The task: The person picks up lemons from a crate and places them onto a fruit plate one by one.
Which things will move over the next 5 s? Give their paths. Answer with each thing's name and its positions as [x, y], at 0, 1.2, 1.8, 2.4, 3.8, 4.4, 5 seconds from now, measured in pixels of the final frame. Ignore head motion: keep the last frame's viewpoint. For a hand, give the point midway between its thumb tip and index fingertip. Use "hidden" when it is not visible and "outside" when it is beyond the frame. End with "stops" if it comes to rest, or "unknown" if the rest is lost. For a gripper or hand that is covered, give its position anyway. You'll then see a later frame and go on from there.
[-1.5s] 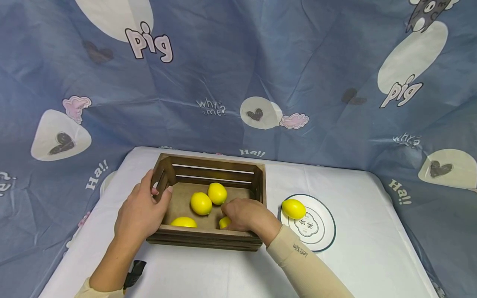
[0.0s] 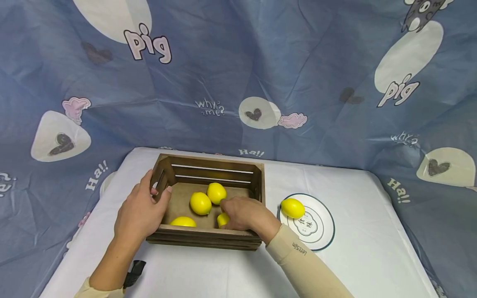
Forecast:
yellow lemon: [224, 220] [219, 207] [237, 203] [285, 222] [317, 237] [313, 233] [315, 231]
right hand: [220, 222] [209, 209] [224, 205] [271, 220] [309, 234] stops

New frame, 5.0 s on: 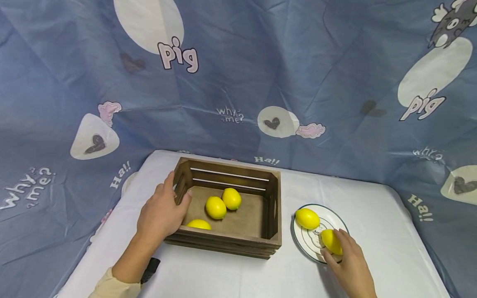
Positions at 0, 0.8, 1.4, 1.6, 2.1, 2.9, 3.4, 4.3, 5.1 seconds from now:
yellow lemon: [215, 208] [215, 208] [215, 208] [215, 208] [215, 208] [215, 208] [210, 209] [217, 218] [214, 218]
right hand: [323, 241] [316, 229] [285, 209] [272, 204] [239, 198] [203, 212] [200, 210] [213, 221] [212, 217]

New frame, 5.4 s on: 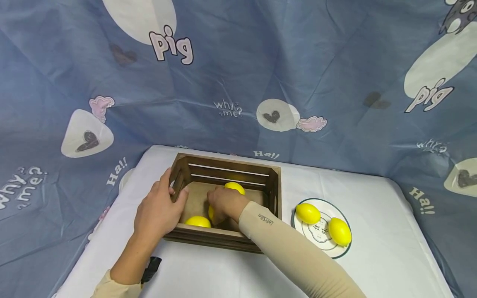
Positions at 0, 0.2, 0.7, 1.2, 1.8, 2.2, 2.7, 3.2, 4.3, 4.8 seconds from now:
yellow lemon: [213, 214] [213, 212] [212, 212] [212, 212] [213, 212] [212, 212] [208, 212] [210, 212] [205, 210] [204, 208]
right hand: [211, 212] [211, 212] [209, 214] [208, 210] [212, 213] [211, 211] [206, 210] [209, 213] [201, 212] [200, 210]

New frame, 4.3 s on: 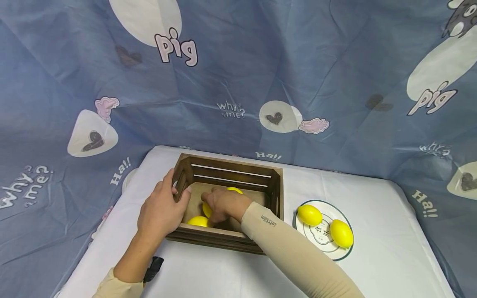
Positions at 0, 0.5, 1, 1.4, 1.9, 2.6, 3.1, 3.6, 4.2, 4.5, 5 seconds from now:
yellow lemon: [208, 210] [207, 209] [207, 207] [207, 207] [206, 207] [205, 203] [205, 201] [206, 196] [220, 192] [239, 192] [283, 201]
right hand: [203, 212] [203, 211] [202, 209] [202, 209] [201, 209] [197, 205] [196, 202] [196, 197] [210, 193] [229, 193] [274, 202]

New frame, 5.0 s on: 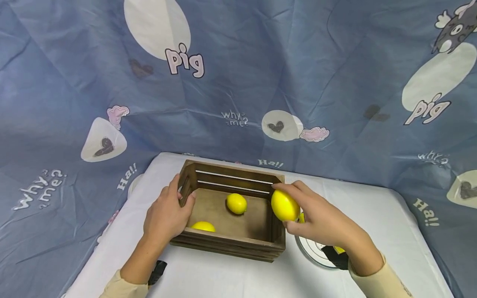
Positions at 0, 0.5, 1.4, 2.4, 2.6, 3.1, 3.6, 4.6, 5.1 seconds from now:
yellow lemon: [285, 205] [310, 226] [314, 241] [312, 243] [312, 243] [311, 242] [311, 241] [313, 239] [312, 237]
right hand: [276, 206] [300, 225] [306, 242] [306, 245] [305, 246] [306, 245] [305, 244] [307, 239] [308, 225]

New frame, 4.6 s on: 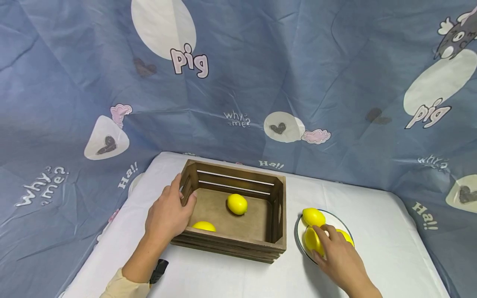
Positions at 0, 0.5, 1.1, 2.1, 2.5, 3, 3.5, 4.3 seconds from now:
yellow lemon: [237, 204] [237, 204] [237, 204] [237, 204] [231, 203] [230, 206] stops
right hand: [308, 240] [310, 227] [277, 194] [218, 195] [220, 205] [224, 207] [227, 205] [221, 207]

